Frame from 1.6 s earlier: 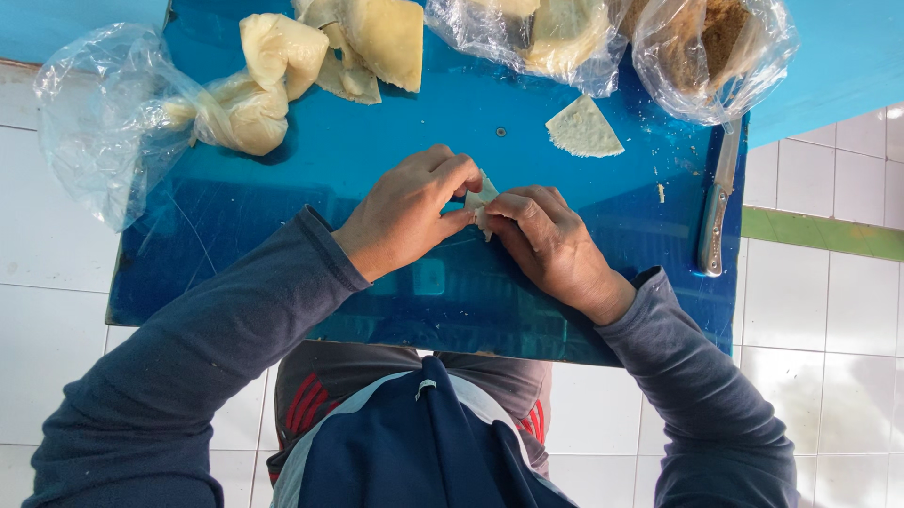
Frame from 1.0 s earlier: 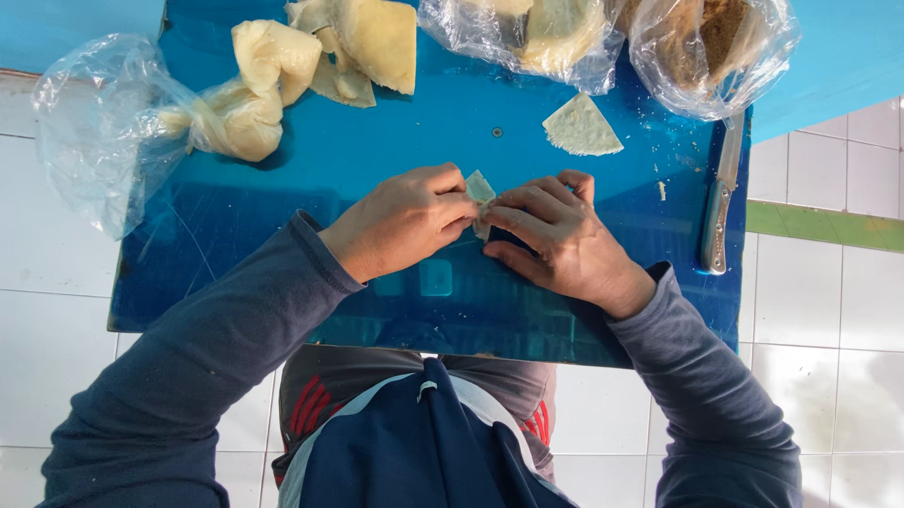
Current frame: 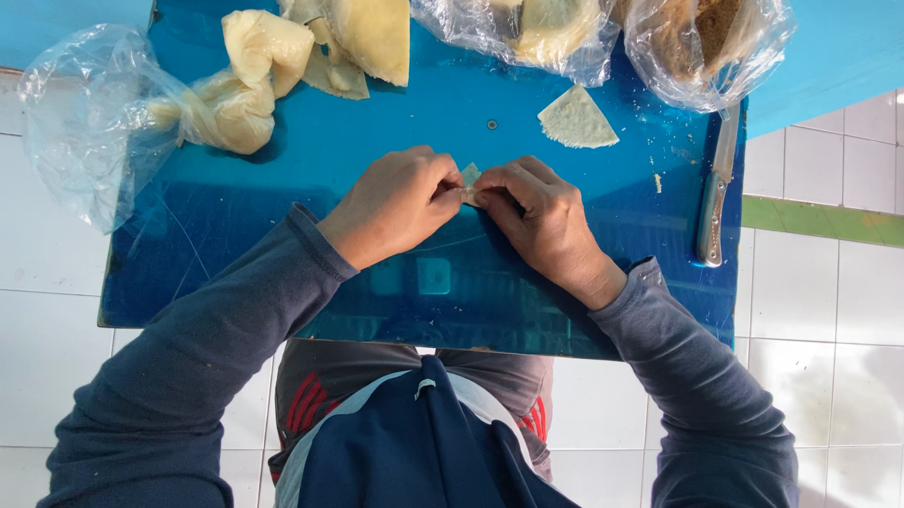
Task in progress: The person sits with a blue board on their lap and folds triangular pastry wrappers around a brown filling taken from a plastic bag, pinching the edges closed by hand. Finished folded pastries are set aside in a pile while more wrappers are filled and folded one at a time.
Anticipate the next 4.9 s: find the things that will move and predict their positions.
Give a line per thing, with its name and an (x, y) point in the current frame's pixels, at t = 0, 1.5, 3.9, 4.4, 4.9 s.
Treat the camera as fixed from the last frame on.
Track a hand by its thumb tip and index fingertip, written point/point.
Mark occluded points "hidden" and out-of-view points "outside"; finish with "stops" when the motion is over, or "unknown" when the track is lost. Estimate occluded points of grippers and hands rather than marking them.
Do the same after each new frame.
triangular pastry wrapper: (576, 120) (576, 120) (576, 120) (564, 110) (559, 132)
right hand: (481, 200)/(483, 187) (483, 184)/(481, 170) (462, 401)/(446, 377) (566, 143)/(572, 135) (559, 134)/(560, 129)

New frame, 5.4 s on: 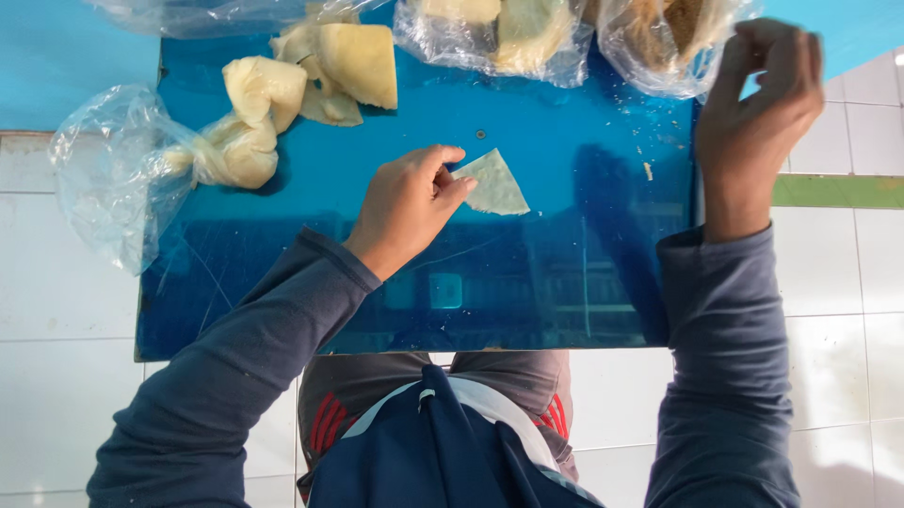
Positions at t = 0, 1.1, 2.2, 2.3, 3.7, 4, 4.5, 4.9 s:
triangular pastry wrapper: (492, 186) (482, 188) (473, 195) stops
left hand: (470, 185)/(459, 161) (457, 188)/(445, 174) (440, 189)/(428, 175) (440, 188)/(427, 174) (455, 187)/(445, 175) (459, 200)/(449, 185) (463, 204)/(453, 189) (465, 207)/(456, 186)
right hand: (727, 61)/(719, 51) (701, 49)/(698, 52) (531, 191)/(529, 181) (527, 196)/(523, 185) (530, 211)/(523, 186) (508, 219)/(500, 198) (505, 219)/(497, 202) (490, 214)/(474, 193)

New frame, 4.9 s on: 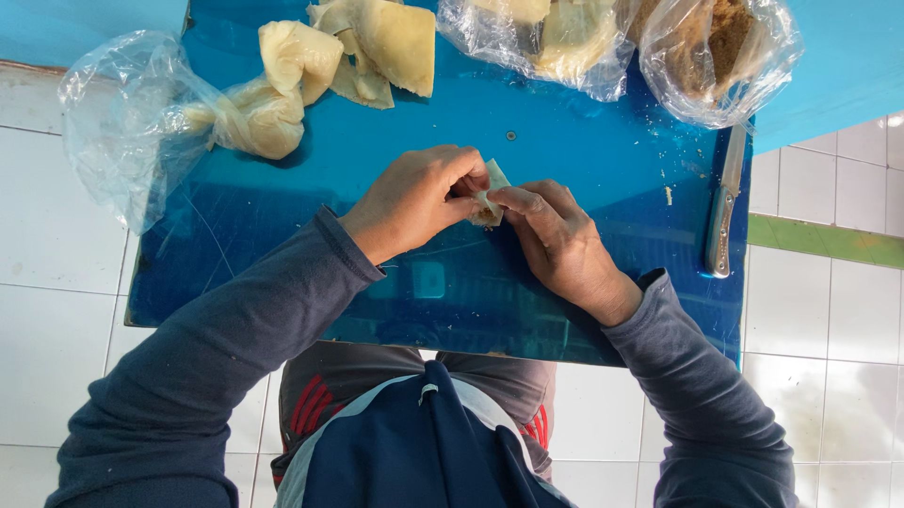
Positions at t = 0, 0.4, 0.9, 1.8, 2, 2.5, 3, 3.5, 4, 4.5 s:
triangular pastry wrapper: (490, 195) (489, 188) (488, 187) (486, 197) (486, 192) (488, 195) (483, 188) (481, 182) (479, 158) (495, 151)
left hand: (483, 207)/(477, 185) (480, 211)/(477, 199) (476, 230)/(480, 208) (484, 199)/(476, 184) (484, 193)/(474, 180) (469, 206)/(463, 196) (478, 189)/(463, 182) (474, 186)/(463, 178) (469, 159)/(463, 149) (491, 152)/(480, 136)
right hand: (508, 218)/(497, 195) (490, 227)/(492, 204) (498, 226)/(494, 206) (494, 212)/(493, 199) (486, 225)/(487, 206) (488, 222)/(492, 198) (488, 207)/(490, 187) (495, 202)/(492, 179) (482, 186)/(490, 134) (508, 158)/(512, 145)

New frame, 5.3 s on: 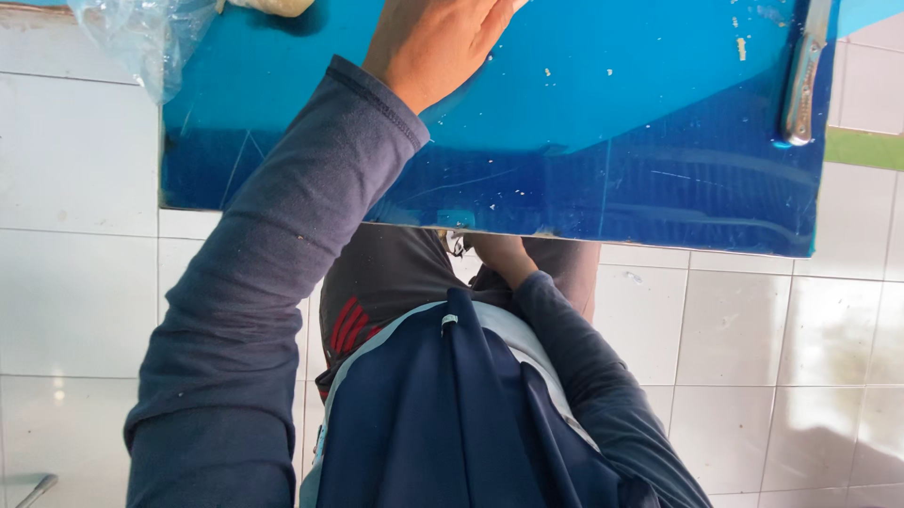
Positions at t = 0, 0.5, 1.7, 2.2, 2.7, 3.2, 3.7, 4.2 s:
stack of triangular pastry wrappers: hidden hidden outside outside outside outside (495, 6) outside
right hand: (453, 223)/(453, 212) (535, 329)/(502, 289) outside (522, 8)/outside (540, 6)/outside (523, 25)/outside (547, 2)/(535, 17) (541, 2)/(528, 13)

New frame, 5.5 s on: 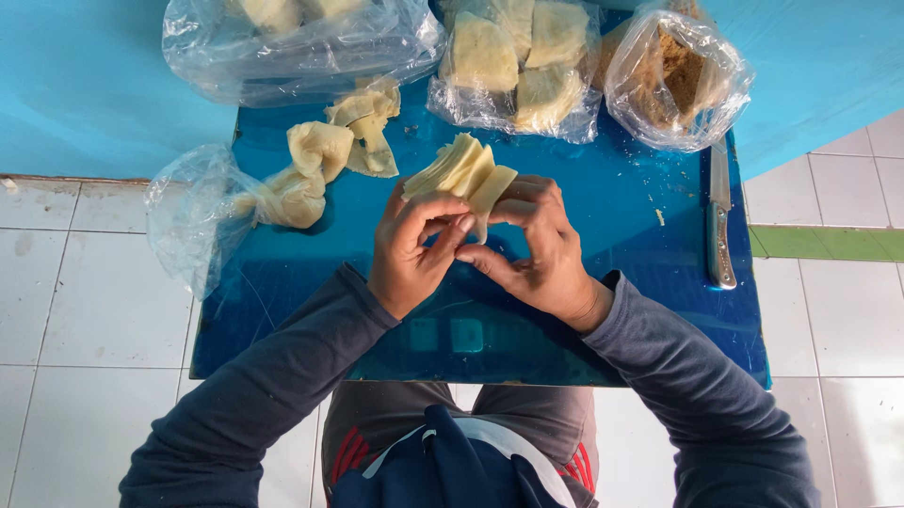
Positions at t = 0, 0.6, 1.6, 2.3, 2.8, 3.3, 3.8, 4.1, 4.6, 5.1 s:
stack of triangular pastry wrappers: (451, 176) (447, 170) (449, 182) (449, 193) (449, 194) (452, 202) (453, 202) (452, 201) (452, 197) (442, 191)
triangular pastry wrapper: (490, 195) (480, 200) (514, 181) (480, 197) (483, 194) hidden hidden hidden hidden (479, 201)
left hand: (470, 224)/(461, 202) (465, 218)/(454, 191) (467, 206)/(469, 185) (476, 215)/(472, 199) (476, 218)/(469, 204) (471, 231)/(466, 220) (470, 233)/(467, 219) (467, 235)/(465, 222) (467, 234)/(462, 219) (461, 217)/(457, 210)
right hand: (460, 253)/(483, 214) (480, 237)/(491, 195) (533, 171)/(529, 152) (489, 217)/(486, 204) (487, 215)/(488, 199) (480, 233)/(482, 221) (481, 233)/(482, 220) (484, 236)/(483, 225) (479, 226)/(481, 218) (489, 209)/(485, 209)

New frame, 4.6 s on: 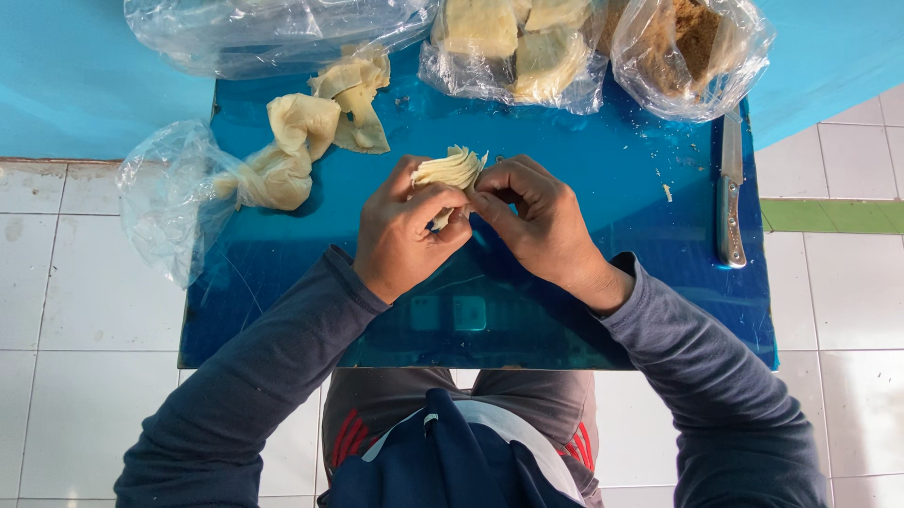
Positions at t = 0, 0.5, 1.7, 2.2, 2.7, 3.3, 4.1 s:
stack of triangular pastry wrappers: (448, 175) (436, 168) (391, 117) (393, 128) (414, 131) (442, 140) (460, 163)
triangular pastry wrapper: hidden (476, 179) (474, 116) (462, 140) (480, 154) (480, 154) hidden
left hand: (464, 214)/(458, 198) (457, 196)/(453, 189) (371, 117)/(351, 90) (377, 120)/(360, 102) (374, 128)/(385, 112) (406, 145)/(414, 126) (442, 171)/(441, 149)
right hand: (477, 205)/(478, 196) (487, 187)/(483, 187) (493, 137)/(494, 130) (472, 177)/(467, 162) (535, 121)/(532, 110) (502, 156)/(502, 132) (486, 181)/(478, 168)

